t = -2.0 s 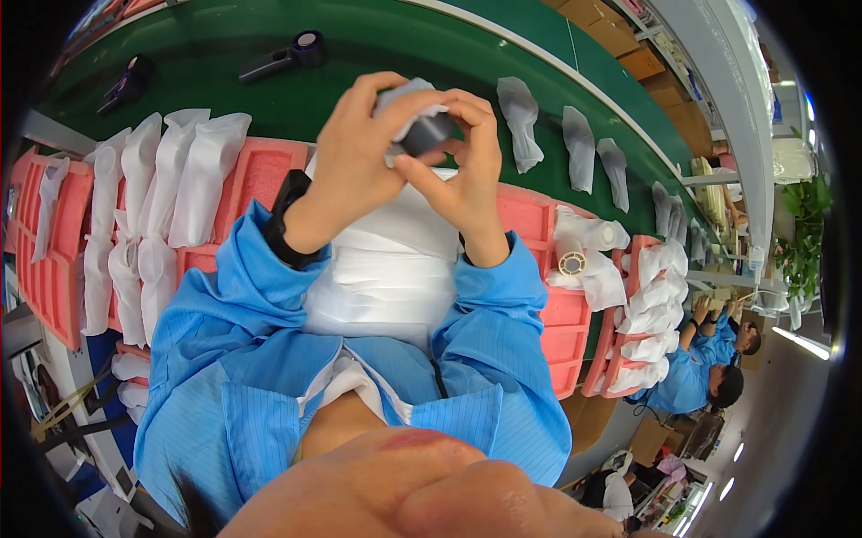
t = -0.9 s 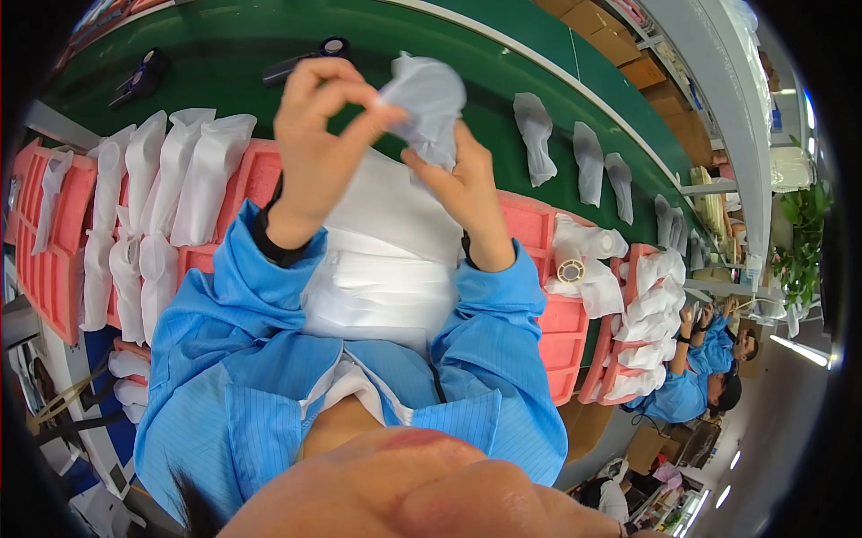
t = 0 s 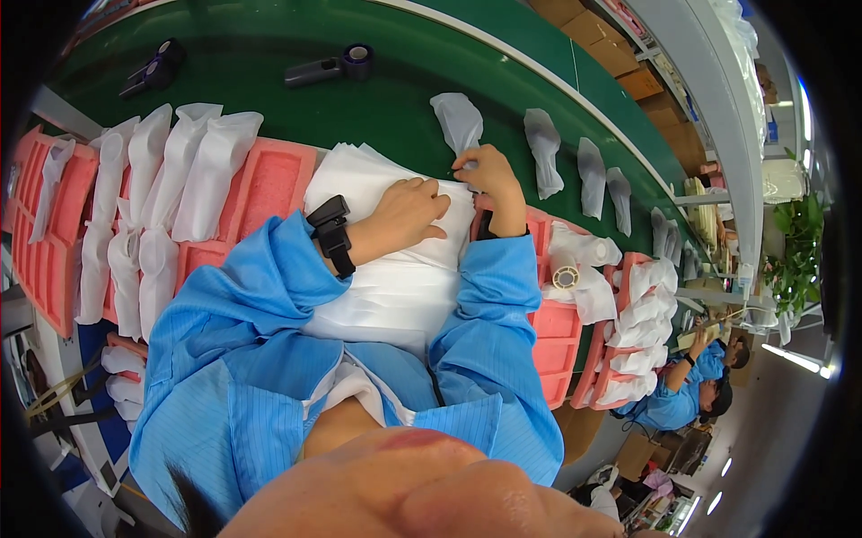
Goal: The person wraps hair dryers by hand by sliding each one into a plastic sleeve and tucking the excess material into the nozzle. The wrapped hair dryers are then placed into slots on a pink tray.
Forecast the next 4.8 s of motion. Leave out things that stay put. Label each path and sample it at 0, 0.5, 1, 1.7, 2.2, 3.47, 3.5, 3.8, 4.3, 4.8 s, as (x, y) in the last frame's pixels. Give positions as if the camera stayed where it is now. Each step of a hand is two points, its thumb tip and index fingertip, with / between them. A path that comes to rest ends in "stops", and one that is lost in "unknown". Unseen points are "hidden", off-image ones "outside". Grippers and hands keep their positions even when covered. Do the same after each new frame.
grey and purple hair dryer: (331, 67) (331, 67) (351, 74) (558, 164) (533, 168) (431, 138) (431, 138) (438, 132) (445, 130) (393, 109)
white plastic sleeve: hidden hidden hidden (430, 192) (426, 160) (420, 122) (419, 122) (433, 121) (442, 121) (397, 97)
left hand: (440, 234)/(433, 216) (444, 234)/(442, 216) (442, 230)/(441, 223) (439, 186)/(435, 182) (423, 142)/(422, 142) (415, 132)/(412, 122) (416, 133)/(413, 120) (432, 140)/(428, 121) (429, 153)/(435, 134) (404, 135)/(407, 99)
right hand: (460, 177)/(458, 150) (413, 127)/(431, 77) (380, 92)/(389, 56) (573, 205)/(611, 149) (535, 197)/(571, 143) (413, 162)/(431, 99) (413, 160)/(433, 99) (422, 147)/(453, 94) (422, 140)/(448, 98) (396, 151)/(436, 106)

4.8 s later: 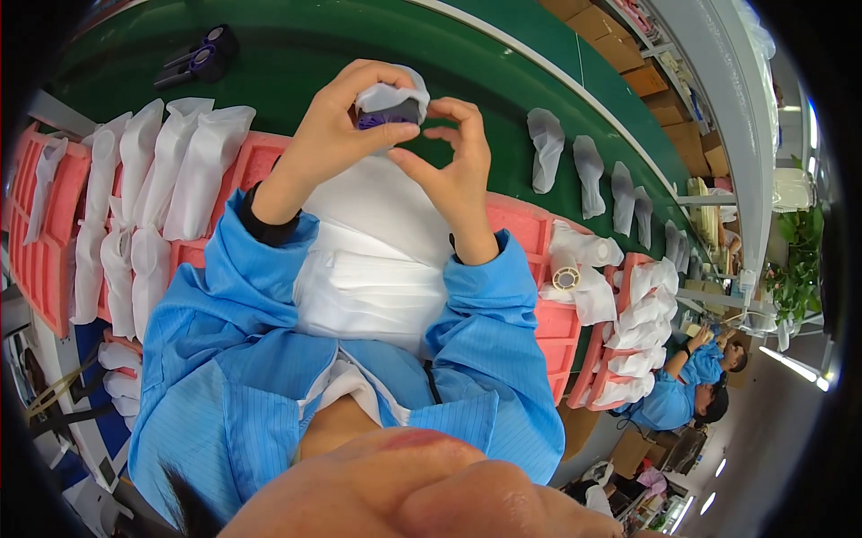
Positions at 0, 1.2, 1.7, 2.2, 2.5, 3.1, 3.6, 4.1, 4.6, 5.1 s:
grey and purple hair dryer: (391, 105) (429, 116) (493, 97) (514, 107) stops
grey and purple hair dryer: (193, 69) (193, 69) (193, 69) (193, 69) (195, 76) (453, 124) (509, 153) (473, 150) (462, 150) (558, 172)
white plastic sleeve: (396, 91) (429, 116) (493, 97) (514, 107) stops
left hand: (404, 131)/(407, 94) (405, 110)/(394, 99) (444, 230)/(441, 209) (459, 216)/(456, 195) (450, 204)/(445, 184) (443, 216)/(439, 210) (427, 139)/(438, 132) (415, 115)/(428, 111) (451, 225)/(449, 214) (445, 177)/(436, 173)
right hand: (395, 148)/(438, 101) (429, 148)/(436, 130) (469, 132)/(469, 111) (273, 48)/(281, 27) (253, 85)/(274, 51) (484, 160)/(532, 100) (530, 187)/(571, 139) (495, 184)/(544, 139) (481, 183)/(529, 149) (584, 206)/(615, 169)

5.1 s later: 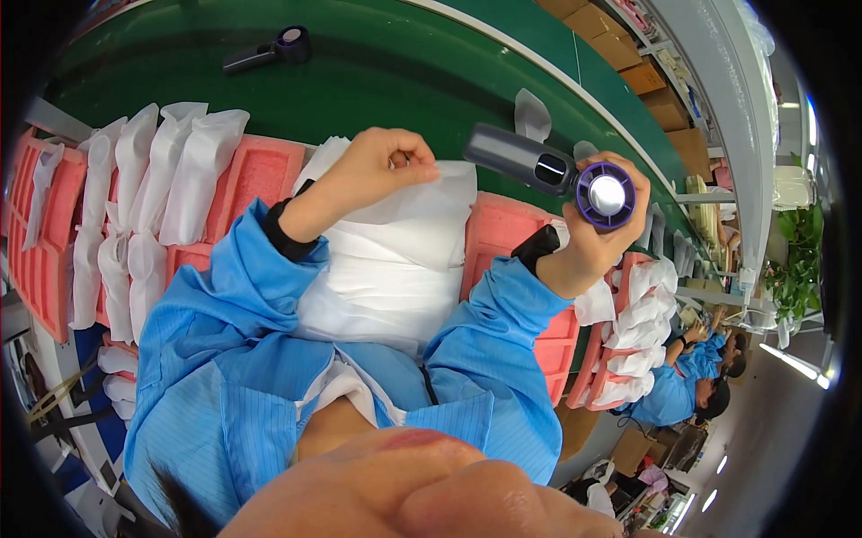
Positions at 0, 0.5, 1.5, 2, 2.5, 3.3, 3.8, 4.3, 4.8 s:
grey and purple hair dryer: (550, 169) (481, 169) (415, 130) (432, 103) (424, 96) (458, 91) (473, 93) stops
grey and purple hair dryer: (271, 51) (271, 51) (271, 51) (271, 51) (271, 51) (271, 51) (315, 69) (250, 135) (541, 171)
white plastic sleeve: (420, 192) (422, 152) (402, 114) (443, 102) (423, 96) (458, 91) (473, 93) stops
left hand: (436, 177)/(428, 173) (418, 137)/(414, 138) (416, 149)/(436, 103) (398, 119)/(390, 71) (385, 104)/(375, 92) (435, 226)/(430, 210) (437, 239)/(436, 217) (440, 240)/(441, 224) (439, 219)/(435, 209)
right hand: (577, 203)/(608, 165) (490, 198)/(507, 145) (404, 151)/(449, 101) (412, 150)/(422, 116) (421, 136)/(437, 113) (449, 124)/(469, 88) (357, 88)/(375, 58) (462, 154)/(473, 96) (552, 199)/(579, 141)

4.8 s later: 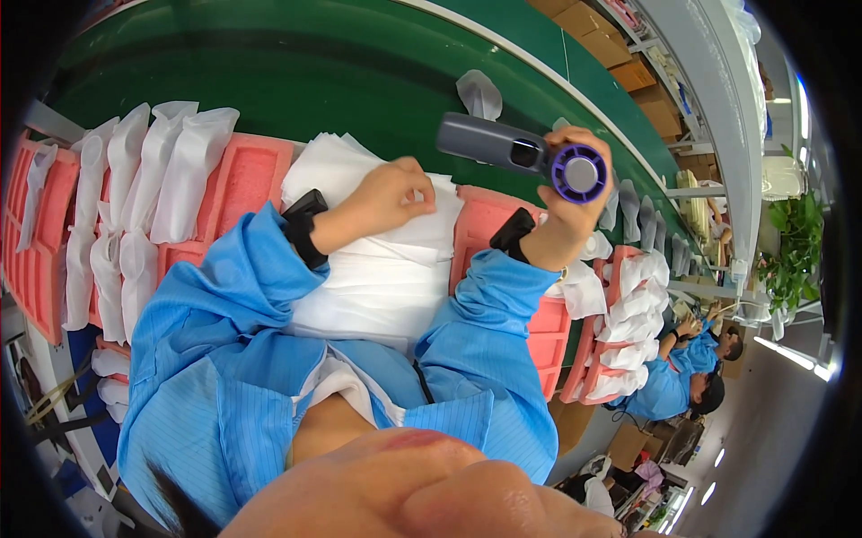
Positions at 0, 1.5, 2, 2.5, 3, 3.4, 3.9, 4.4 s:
grey and purple hair dryer: (525, 153) (438, 131) (397, 118) (422, 97) (368, 135) (448, 88) (465, 102) (465, 102)
white plastic sleeve: (428, 208) (410, 110) (407, 98) (430, 95) (369, 135) (448, 88) (465, 102) (465, 102)
left hand: (431, 216)/(426, 206) (425, 172)/(435, 142) (403, 137)/(417, 91) (402, 125)/(393, 88) (350, 78)/(336, 69) (412, 174)/(411, 153) (398, 191)/(393, 165) (394, 175)/(379, 153)
right hand: (543, 194)/(570, 136) (422, 143)/(454, 82) (392, 157)/(441, 100) (398, 145)/(409, 112) (382, 180)/(383, 152) (437, 142)/(445, 115) (470, 128)/(482, 102) (563, 275)/(579, 258)

